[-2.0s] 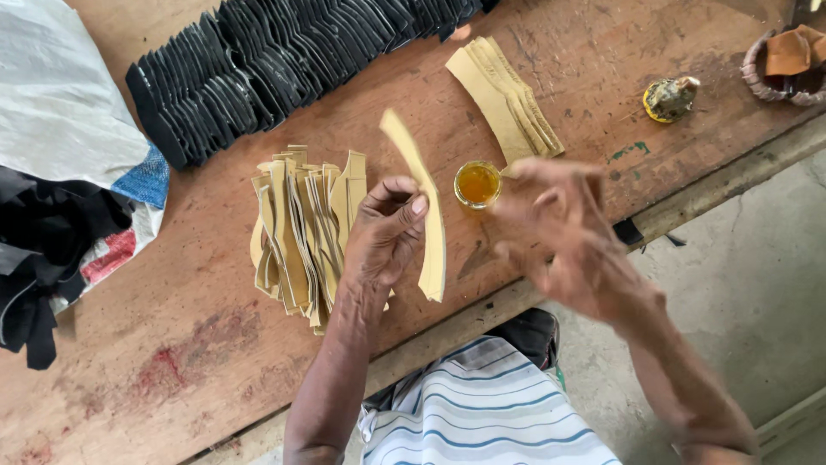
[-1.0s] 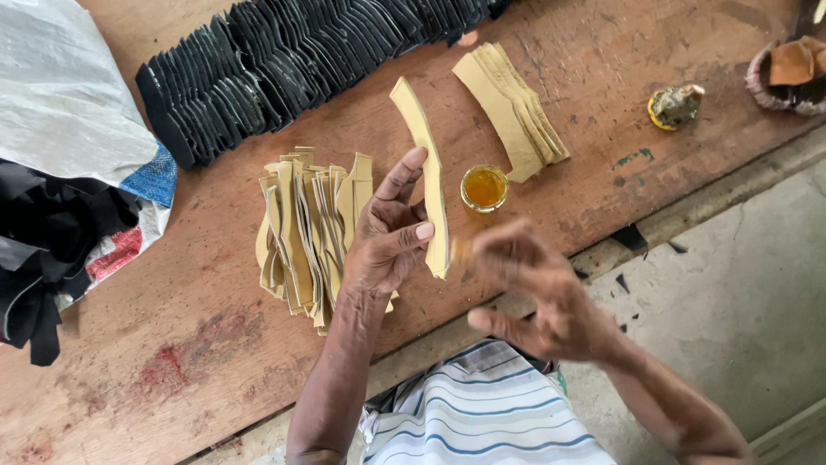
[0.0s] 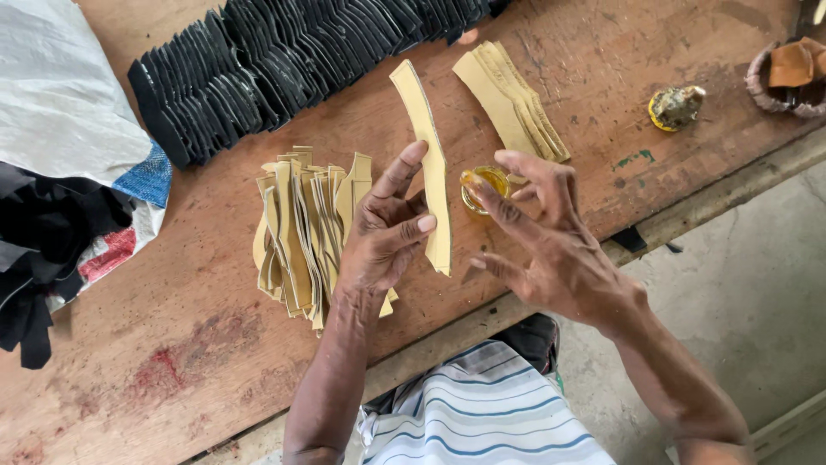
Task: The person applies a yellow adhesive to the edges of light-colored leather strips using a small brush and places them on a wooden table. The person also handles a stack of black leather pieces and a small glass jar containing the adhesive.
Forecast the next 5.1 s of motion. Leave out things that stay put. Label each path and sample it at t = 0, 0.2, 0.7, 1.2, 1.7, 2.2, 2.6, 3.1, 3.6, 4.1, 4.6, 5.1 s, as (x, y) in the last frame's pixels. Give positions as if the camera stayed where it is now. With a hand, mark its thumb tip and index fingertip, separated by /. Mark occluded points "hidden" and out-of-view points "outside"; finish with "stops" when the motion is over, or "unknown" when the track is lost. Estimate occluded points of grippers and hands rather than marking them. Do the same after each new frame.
tan leather strip: (432, 165) (425, 160) (446, 177) (494, 224) (507, 117) (495, 116) (494, 113) (488, 109) stops
tan leather strip: hidden hidden hidden hidden hidden hidden hidden hidden hidden (384, 241) (423, 255) (431, 265)
left hand: (434, 224)/(421, 148) (431, 217)/(415, 145) (440, 232)/(434, 156) (445, 272)/(469, 215) (435, 155)/(458, 131) (460, 110)/(456, 87) (458, 101)/(445, 66) (435, 112)/(442, 92) (348, 213)/(354, 188) (361, 201)/(355, 192) (405, 234)/(397, 192) (425, 250)/(425, 191)
right hand: (472, 263)/(475, 196) (457, 293)/(444, 230) (468, 245)/(460, 194) (527, 236)/(583, 170) (545, 171)/(624, 83) (511, 187)/(571, 118) (503, 183)/(555, 114) (531, 196)/(570, 126) (502, 244)/(493, 190) (507, 227)/(498, 188) (504, 228)/(492, 196) (542, 250)/(566, 178)

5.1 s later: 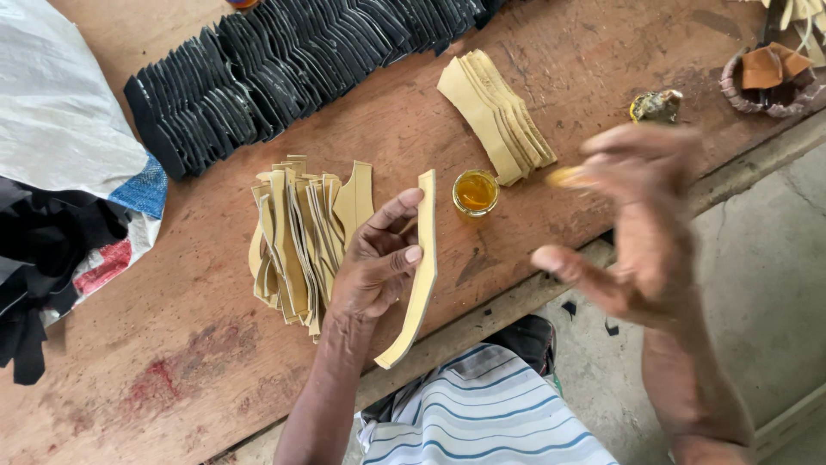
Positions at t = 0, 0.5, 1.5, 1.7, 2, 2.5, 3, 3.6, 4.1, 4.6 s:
tan leather strip: (425, 269) (432, 280) (432, 253) (436, 257) (436, 261) (438, 246) (426, 233) (426, 216) (437, 208) (433, 190)
left hand: (418, 253)/(417, 197) (427, 264)/(433, 205) (429, 236)/(428, 175) (432, 241)/(431, 178) (435, 246)/(437, 182) (432, 235)/(428, 166) (414, 240)/(409, 201) (420, 258)/(414, 197) (431, 267)/(428, 184) (430, 259)/(418, 168)
right hand: (530, 248)/(551, 179) (468, 283)/(463, 196) (467, 290)/(453, 251) (469, 230)/(466, 190) (473, 232)/(462, 198) (461, 265)/(452, 215) (489, 250)/(491, 202) (505, 252)/(502, 211) (467, 302)/(465, 212) (461, 312)/(452, 243)

